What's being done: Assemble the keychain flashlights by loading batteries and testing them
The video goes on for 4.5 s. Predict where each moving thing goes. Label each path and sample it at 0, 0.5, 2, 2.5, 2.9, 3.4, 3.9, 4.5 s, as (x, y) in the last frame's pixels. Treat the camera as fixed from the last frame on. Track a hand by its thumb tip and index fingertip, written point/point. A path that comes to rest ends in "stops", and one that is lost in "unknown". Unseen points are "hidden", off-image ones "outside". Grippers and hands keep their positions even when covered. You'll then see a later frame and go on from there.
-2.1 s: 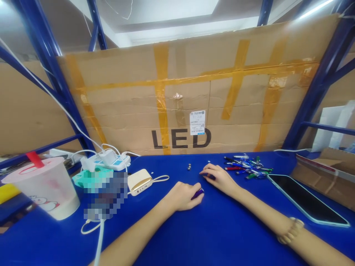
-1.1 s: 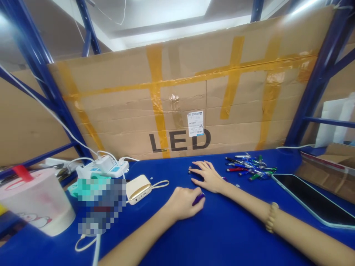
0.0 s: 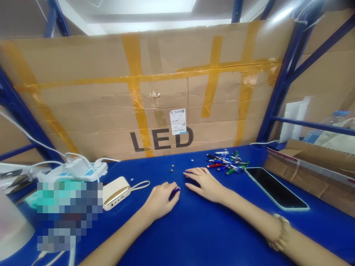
right hand: (187, 183)/(182, 176) (190, 183)/(184, 182) (192, 184)/(189, 182) (191, 184)/(190, 184) (185, 182)/(182, 181) (181, 191)/(177, 190) (180, 170)/(175, 166) (173, 170)/(173, 169)

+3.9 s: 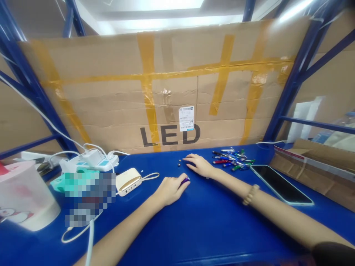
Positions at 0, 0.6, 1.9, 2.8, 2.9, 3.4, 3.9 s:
purple flashlight barrel: (184, 181) (181, 178) hidden (176, 180) stops
small silver battery stack: (179, 165) (179, 164) (181, 168) (181, 175) (180, 176) hidden hidden
left hand: (188, 182)/(187, 182) (183, 178)/(184, 182) (170, 175)/(177, 175) (181, 178)/(179, 183) (182, 179)/(179, 185) (179, 181)/(182, 182) (179, 179)/(179, 183)
right hand: (187, 165)/(182, 161) (181, 164)/(180, 163) (187, 169)/(180, 169) (185, 177)/(181, 176) (184, 181)/(179, 180) (182, 181)/(178, 181) (180, 167)/(175, 166)

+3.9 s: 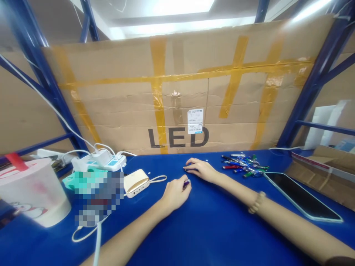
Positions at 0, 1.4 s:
right hand: (189, 170)/(184, 169) (194, 181)/(190, 181)

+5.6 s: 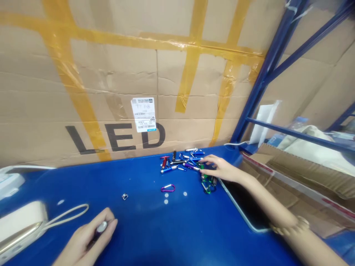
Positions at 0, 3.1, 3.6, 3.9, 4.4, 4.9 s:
purple flashlight barrel: hidden (102, 231) (115, 223) (114, 223) (113, 218) (113, 218)
purple keychain flashlight with carabiner: hidden hidden hidden hidden (252, 155) (118, 220)

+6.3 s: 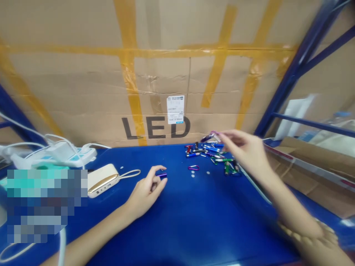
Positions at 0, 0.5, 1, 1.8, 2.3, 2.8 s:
purple keychain flashlight with carabiner: (209, 137) (320, 151) hidden hidden hidden hidden
open cardboard box: (313, 174) (313, 174) (317, 178) (324, 185) (312, 180) (306, 182)
left hand: (166, 179)/(167, 170) (162, 176)/(163, 169) (192, 180)/(191, 177) (284, 173)/(262, 157) (276, 169)/(262, 159) (278, 170)/(264, 162)
right hand: (221, 138)/(218, 137) (330, 145)/(327, 146) unknown

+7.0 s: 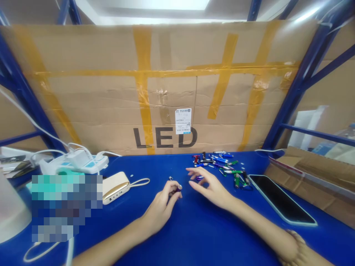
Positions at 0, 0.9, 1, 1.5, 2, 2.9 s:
purple flashlight barrel: (174, 191) (157, 179) (158, 180) (156, 177) (169, 190) (174, 191)
small silver flashlight insert: (171, 178) (168, 179) (169, 180) (164, 179) hidden hidden
left hand: (178, 192)/(181, 189) (161, 175)/(162, 174) (162, 174)/(163, 175) (154, 171)/(159, 175) (175, 187)/(178, 188) (180, 190)/(181, 189)
right hand: (191, 184)/(185, 172) (170, 180)/(169, 179) (171, 181)/(168, 179) (165, 181)/(162, 182) (184, 191)/(184, 183) (187, 183)/(183, 181)

